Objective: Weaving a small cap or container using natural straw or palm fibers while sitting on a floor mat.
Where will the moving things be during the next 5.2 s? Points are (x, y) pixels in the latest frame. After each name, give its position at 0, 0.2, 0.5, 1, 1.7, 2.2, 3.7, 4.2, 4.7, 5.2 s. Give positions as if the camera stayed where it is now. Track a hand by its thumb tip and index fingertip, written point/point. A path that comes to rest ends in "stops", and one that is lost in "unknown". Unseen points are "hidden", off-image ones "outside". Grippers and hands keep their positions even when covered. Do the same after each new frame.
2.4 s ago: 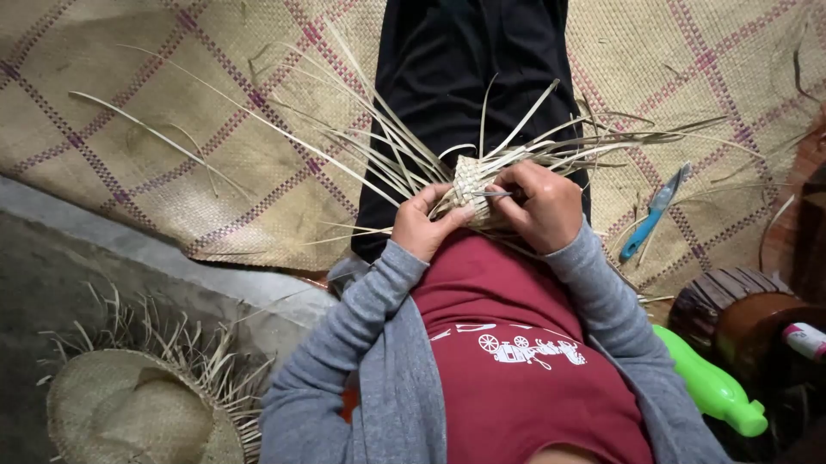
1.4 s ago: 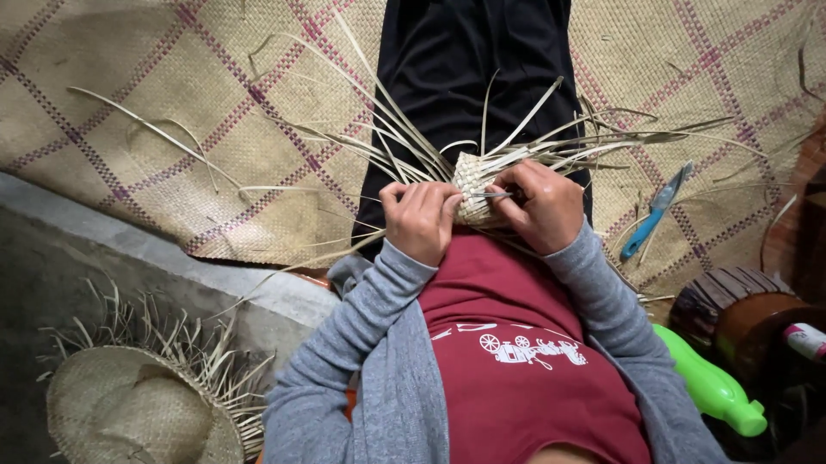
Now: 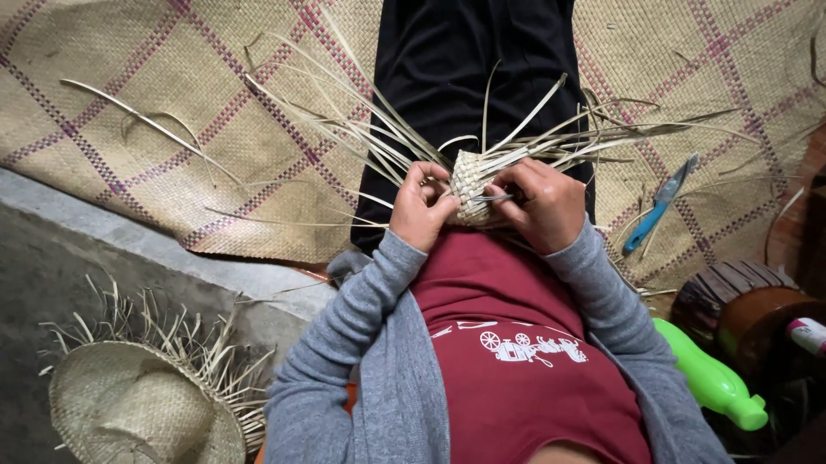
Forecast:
thin metal weaving tool: (497, 197) (498, 196) (499, 196) (476, 237) (459, 248) (470, 250) (511, 184) (510, 182) hidden hidden
left hand: (454, 197)/(444, 174) (456, 197)/(446, 172) (450, 195)/(452, 168) (458, 204)/(457, 180) (461, 211)/(466, 184) (464, 210)/(464, 181) (474, 219)/(464, 170) (474, 212)/(467, 176) (469, 210)/(471, 187) (468, 206)/(471, 185)
right hand: (490, 188)/(501, 189) (491, 187)/(502, 188) (492, 186)/(503, 186) (482, 204)/(479, 208) (459, 216)/(471, 213) (471, 226)/(471, 218) (497, 187)/(505, 183) (499, 188)/(506, 183) (497, 210)/(492, 195) (492, 193)/(497, 199)

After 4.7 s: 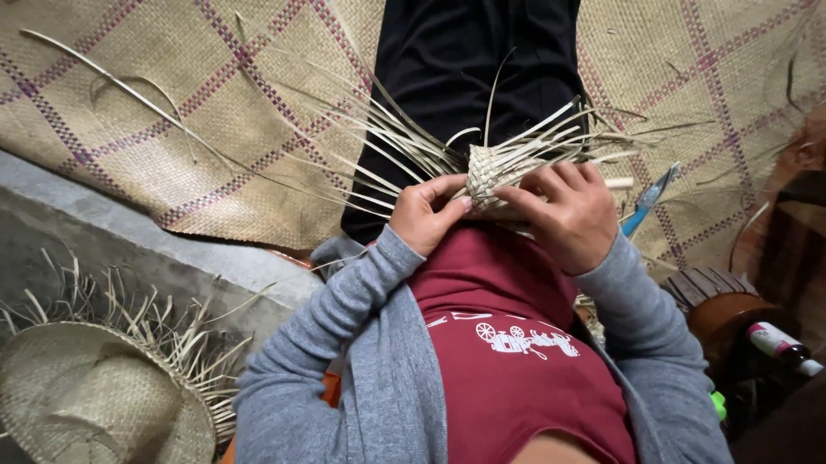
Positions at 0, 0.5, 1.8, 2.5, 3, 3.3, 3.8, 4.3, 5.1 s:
thin metal weaving tool: hidden hidden hidden hidden hidden hidden (479, 245) (477, 251) (513, 189)
left hand: (470, 204)/(473, 181) (469, 199)/(473, 179) (465, 196)/(470, 175) (465, 195)/(470, 177) (476, 214)/(473, 175) (483, 211)/(478, 172) (465, 188)/(467, 175) (467, 205)/(473, 173) (464, 200)/(465, 182)
right hand: (505, 203)/(499, 188) (501, 186)/(504, 192) (485, 204)/(490, 184) (486, 210)/(490, 189) (513, 177)/(513, 173) (499, 189)/(515, 177) (477, 209)/(476, 206) (477, 216)/(477, 204) (503, 191)/(506, 177)

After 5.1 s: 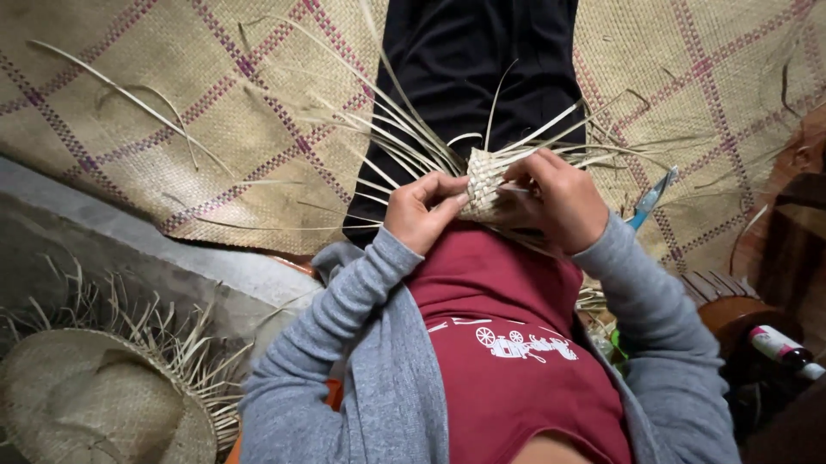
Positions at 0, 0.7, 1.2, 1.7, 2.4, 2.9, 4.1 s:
left hand: (465, 199)/(467, 181) (480, 210)/(470, 171) (477, 203)/(470, 170) (474, 196)/(465, 196) (468, 195)/(465, 168) (469, 194)/(468, 168) (478, 207)/(460, 164)

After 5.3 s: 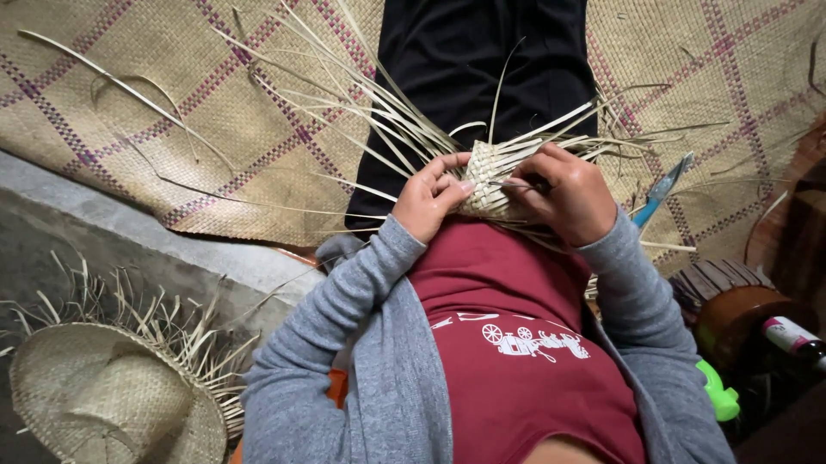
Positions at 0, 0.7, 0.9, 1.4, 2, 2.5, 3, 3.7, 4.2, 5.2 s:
small woven straw piece with loose strands: (488, 180) (487, 178) (487, 176) (486, 180) (487, 184) (492, 185) (498, 190) (502, 184) (541, 143) (561, 107)
left hand: (466, 188)/(465, 160) (468, 187)/(469, 170) (471, 202)/(474, 167) (470, 205)/(473, 163) (467, 202)/(468, 166) (471, 204)/(476, 170) (480, 208)/(492, 170) (477, 195)/(485, 157) (509, 152)/(528, 108) (514, 107)/(548, 73)
right hand: (513, 184)/(518, 179) (504, 208)/(494, 206) (499, 207)/(494, 197) (500, 208)/(492, 193) (510, 204)/(503, 196) (509, 206)/(501, 200) (508, 209)/(509, 198) (534, 188)/(521, 178) (553, 153)/(570, 140) (576, 130)/(582, 133)

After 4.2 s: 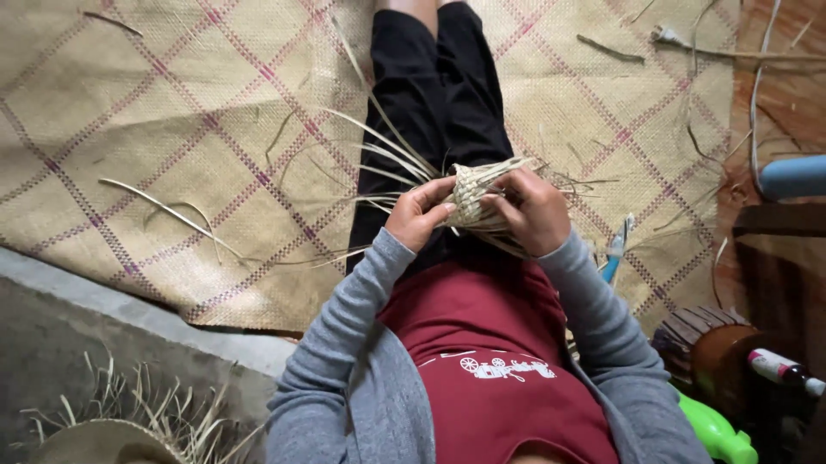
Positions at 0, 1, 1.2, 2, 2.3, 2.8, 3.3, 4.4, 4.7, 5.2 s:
small woven straw piece with loose strands: (475, 197) (477, 169) (476, 171) (479, 166) (491, 168) (487, 168) (484, 172) stops
left hand: (457, 210)/(461, 178) (450, 178)/(463, 152) (450, 170)/(452, 156) (459, 163)/(452, 169) (476, 165)/(463, 175) (465, 166)/(456, 184) (462, 170)/(455, 192) (470, 195)/(461, 190) stops
right hand: (483, 200)/(492, 190) (489, 179)/(494, 180) (489, 176)/(494, 177) (499, 166)/(505, 164) (510, 170)/(514, 166) (502, 168)/(514, 164) (501, 170)/(507, 170) stops

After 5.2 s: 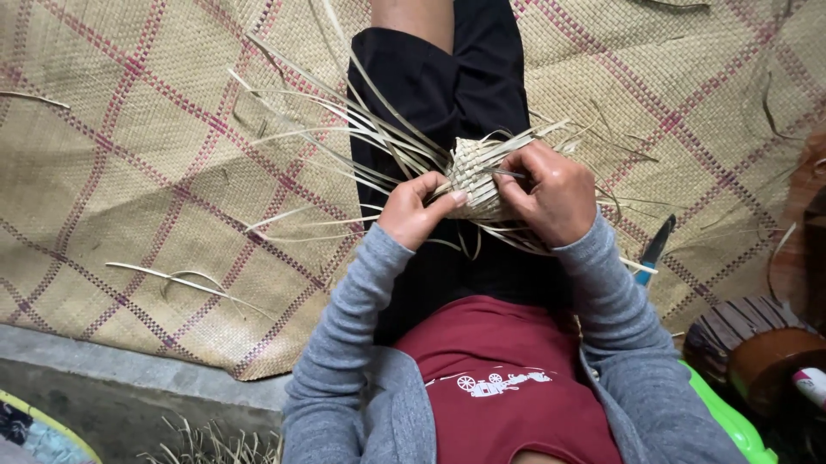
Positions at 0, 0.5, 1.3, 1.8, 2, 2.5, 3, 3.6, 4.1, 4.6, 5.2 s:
small woven straw piece with loose strands: (478, 179) (477, 181) (477, 183) (479, 177) (480, 172) (474, 149) (474, 149) (435, 156) (458, 157) (474, 175) (459, 172)
left hand: (466, 200)/(459, 201) (452, 187)/(458, 202) (452, 188)/(458, 202) (455, 186)/(460, 194) (466, 191)/(455, 191) (461, 159)/(450, 161) (460, 158)/(450, 161) (409, 170)/(411, 170) (439, 169)/(433, 172) (449, 187)/(436, 189) (436, 183)/(441, 196)
right hand: (499, 179)/(507, 173) (502, 179)/(509, 176) (498, 181)/(503, 178) (500, 178)/(509, 173) (500, 173)/(509, 169) (494, 144)/(504, 137) (492, 145)/(504, 135) (458, 157)/(470, 146) (472, 158)/(486, 152) (500, 169)/(474, 157) (492, 185)/(468, 184)

